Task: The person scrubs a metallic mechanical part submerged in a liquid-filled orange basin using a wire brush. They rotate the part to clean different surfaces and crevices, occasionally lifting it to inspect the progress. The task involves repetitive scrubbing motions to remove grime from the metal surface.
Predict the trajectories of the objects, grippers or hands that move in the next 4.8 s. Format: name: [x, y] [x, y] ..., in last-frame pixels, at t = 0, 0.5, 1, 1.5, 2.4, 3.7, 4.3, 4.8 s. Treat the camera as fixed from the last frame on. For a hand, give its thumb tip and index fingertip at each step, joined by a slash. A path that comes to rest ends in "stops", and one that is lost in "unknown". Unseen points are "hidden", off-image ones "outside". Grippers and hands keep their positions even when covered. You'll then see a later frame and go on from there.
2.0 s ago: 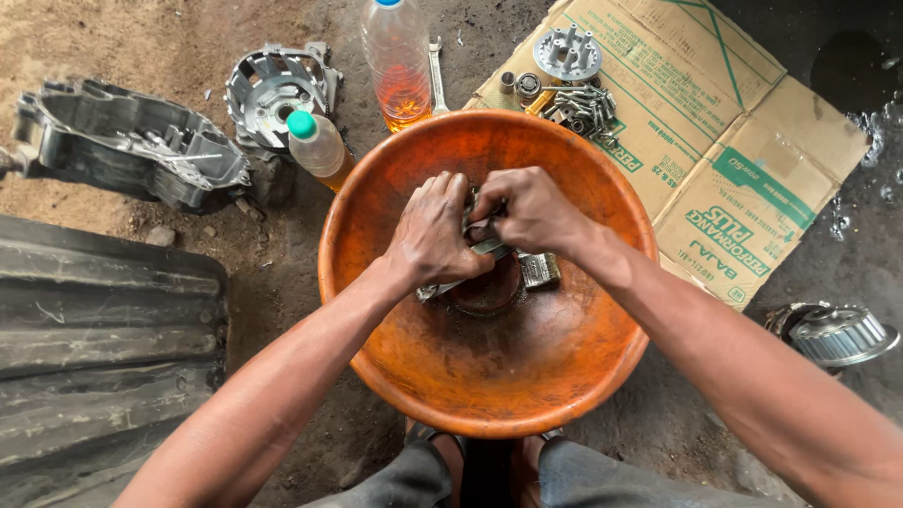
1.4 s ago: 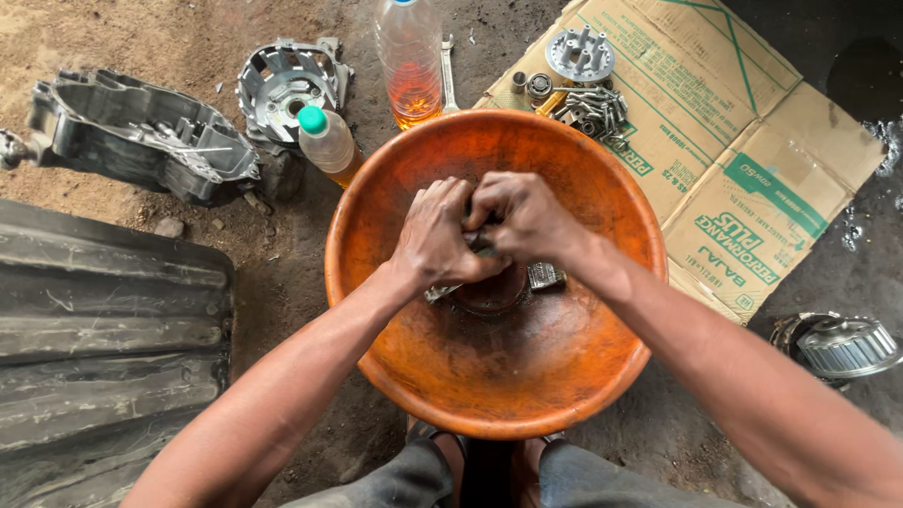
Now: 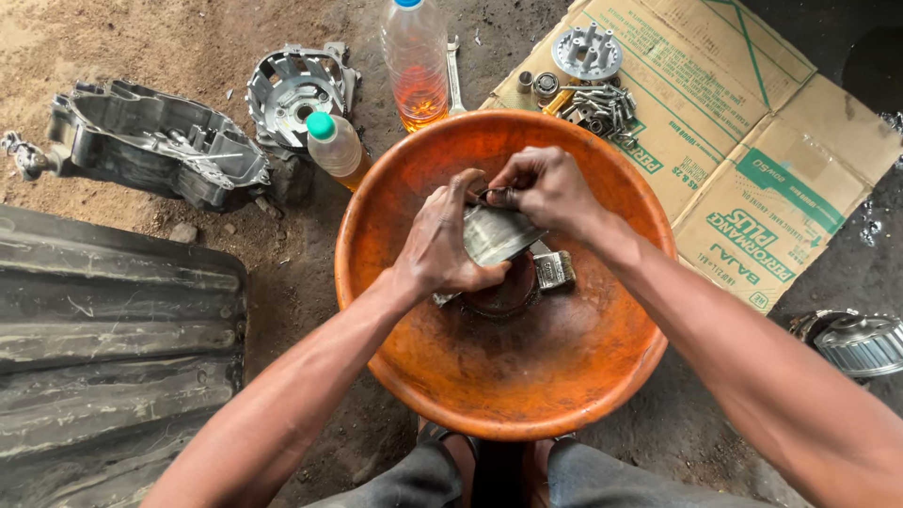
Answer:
gray metal engine cover: [487, 240] [478, 238] [466, 252] [467, 243] [462, 232] stops
dark folded sandpaper piece: [497, 196] [537, 193] [515, 204] [521, 196] [521, 211] [512, 219] stops
left hand: [499, 265]/[478, 173] [474, 275]/[473, 191] [498, 263]/[452, 178] [517, 249]/[470, 177] [486, 223]/[483, 192] [503, 249]/[480, 185] [501, 243]/[483, 184] [507, 252]/[484, 190]
right hand: [491, 198]/[493, 190] [535, 203]/[545, 194] [529, 214]/[516, 200] [512, 203]/[515, 204] [515, 207]/[523, 212] [505, 222]/[512, 218] [508, 222]/[505, 218] [516, 202]/[503, 208]

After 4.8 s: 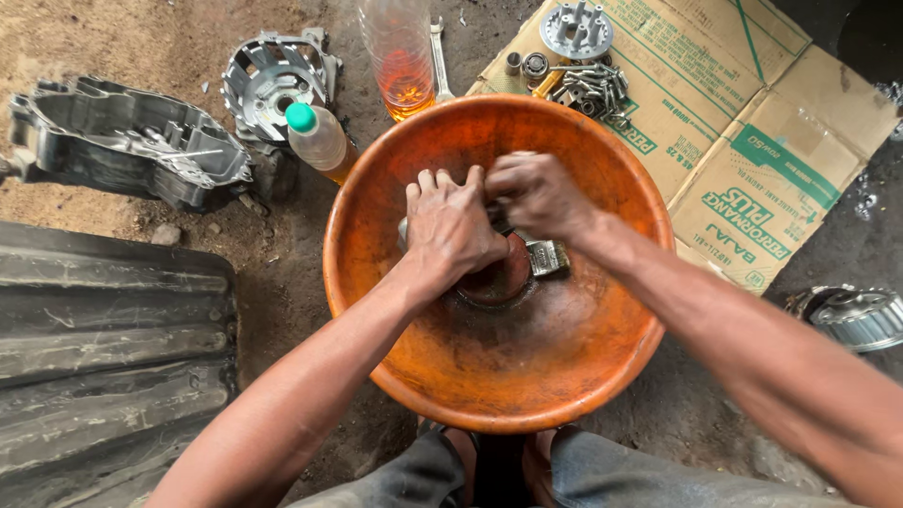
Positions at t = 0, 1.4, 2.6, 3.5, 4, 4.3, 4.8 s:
dark folded sandpaper piece: [499, 210] [525, 184] [529, 202] [528, 208] [527, 209] [532, 215] [524, 206]
left hand: [500, 244]/[474, 181] [502, 242]/[475, 180] [489, 230]/[462, 181] stops
right hand: [507, 192]/[494, 199] [525, 189]/[533, 183] [517, 194]/[529, 197] [510, 199]/[510, 197] [526, 197]/[534, 199] [515, 197]/[528, 199] [518, 200]/[528, 200]

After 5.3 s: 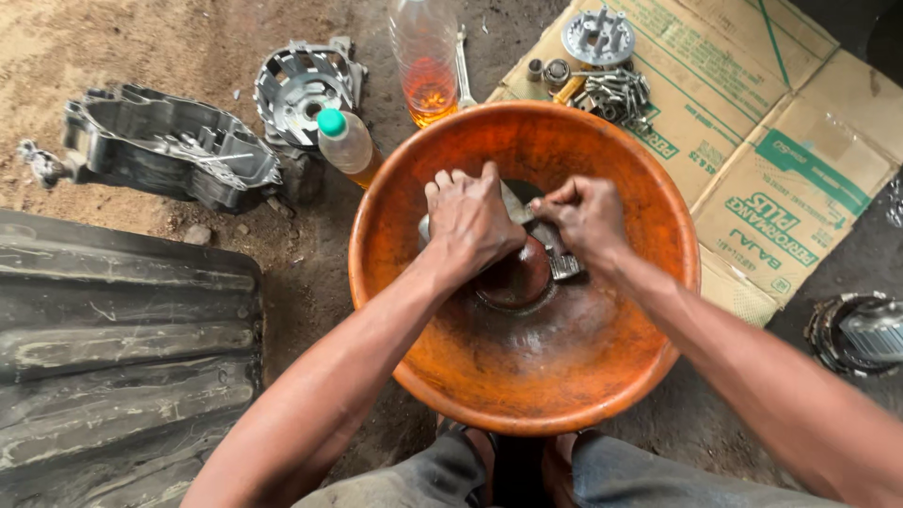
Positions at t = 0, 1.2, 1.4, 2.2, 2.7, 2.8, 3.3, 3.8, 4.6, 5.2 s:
dark folded sandpaper piece: [543, 212] [559, 192] [554, 185] [533, 181] [532, 177] [526, 181] [534, 179] [533, 182] [529, 187] [550, 181]
right hand: [535, 205]/[548, 210] [544, 214]/[545, 161] [533, 193]/[539, 152] [529, 202]/[544, 193] [524, 199]/[537, 195] [522, 201]/[534, 192] [529, 194]/[533, 179] [528, 195]/[531, 182] [534, 200]/[539, 187] [537, 209]/[546, 199]

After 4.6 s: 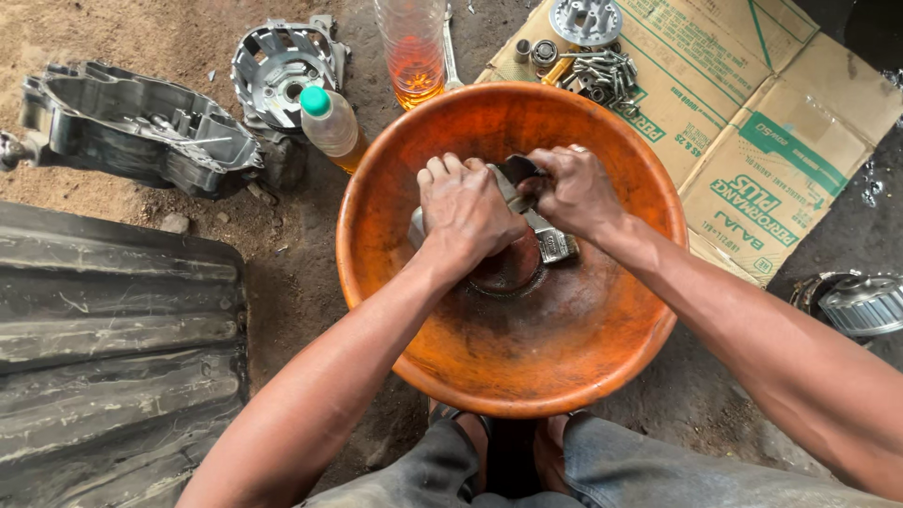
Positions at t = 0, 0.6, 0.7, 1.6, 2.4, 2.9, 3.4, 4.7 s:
dark folded sandpaper piece: [519, 171] [541, 164] [546, 169] [556, 169] [552, 166] [558, 167] [554, 167] [555, 173]
left hand: [510, 211]/[473, 173] [503, 223]/[470, 183] [502, 220]/[471, 181] [501, 218]/[469, 182] [495, 209]/[473, 183] [497, 215]/[472, 183] [499, 217]/[474, 184] [500, 227]/[469, 186]
right hand: [524, 184]/[529, 171] [527, 193]/[536, 182] [525, 195]/[533, 191] [526, 188]/[531, 193] [530, 187]/[533, 187] [533, 185]/[538, 188] [529, 190]/[533, 191] [528, 198]/[532, 196]

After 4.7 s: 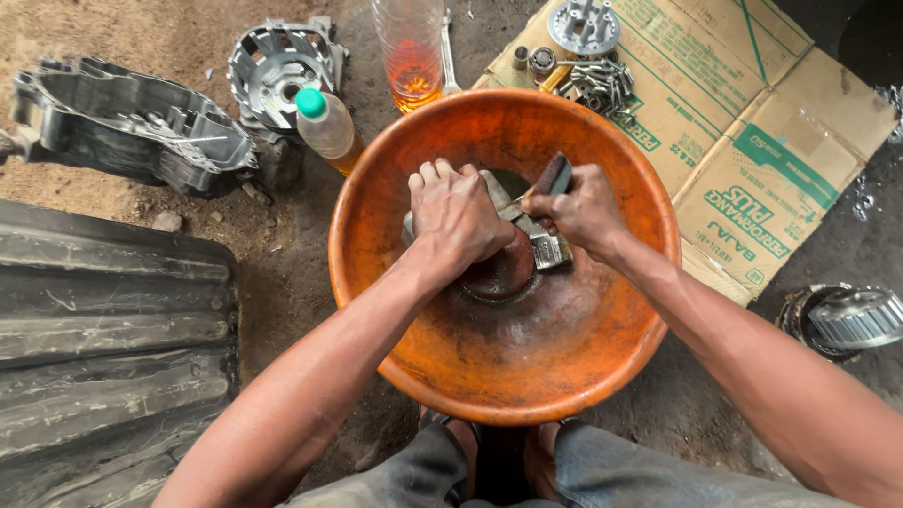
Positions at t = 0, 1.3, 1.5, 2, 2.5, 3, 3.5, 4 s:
small metal-bound brush: [550, 250] [551, 243] [564, 199] [543, 192] [543, 201] [548, 203] [563, 252] [563, 252]
dark folded sandpaper piece: [552, 179] [515, 188] [515, 188] [515, 188] [515, 188] [515, 188] [500, 179] [509, 195]
left hand: [496, 232]/[466, 191] [496, 230]/[466, 188] [498, 232]/[465, 187] [495, 221]/[471, 187] [495, 223]/[470, 188] [505, 243]/[470, 192] [469, 246]/[452, 165] [476, 251]/[483, 169]
right hand: [525, 203]/[529, 202] [554, 270]/[560, 252] [551, 212]/[550, 204] [541, 190]/[532, 185] [545, 201]/[535, 196] [537, 212]/[539, 205] [502, 193]/[499, 172] [521, 206]/[510, 189]

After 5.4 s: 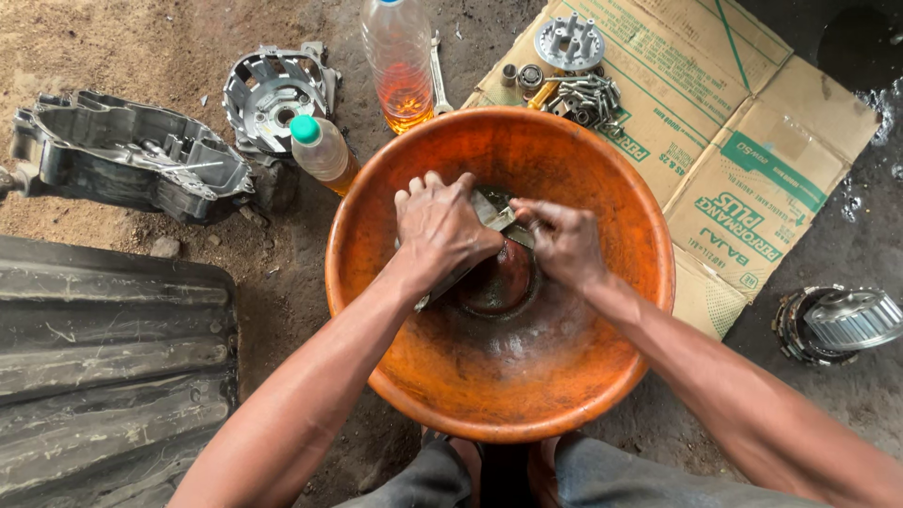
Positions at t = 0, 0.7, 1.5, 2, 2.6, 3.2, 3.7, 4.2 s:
small metal-bound brush: [523, 233] [524, 229] [525, 246] [520, 231] [513, 225] [522, 238] [543, 248] [552, 266]
left hand: [490, 241]/[470, 183] [473, 204]/[467, 174] [490, 237]/[471, 177] [492, 238]/[463, 187] [497, 243]/[467, 188] [498, 249]/[471, 192] [501, 250]/[461, 190] [495, 244]/[457, 192]
right hand: [520, 215]/[514, 205] [522, 222]/[513, 208] [514, 247]/[514, 238] [518, 213]/[494, 205] [528, 229]/[489, 219] [540, 217]/[508, 212] [523, 217]/[519, 209] [540, 232]/[544, 235]

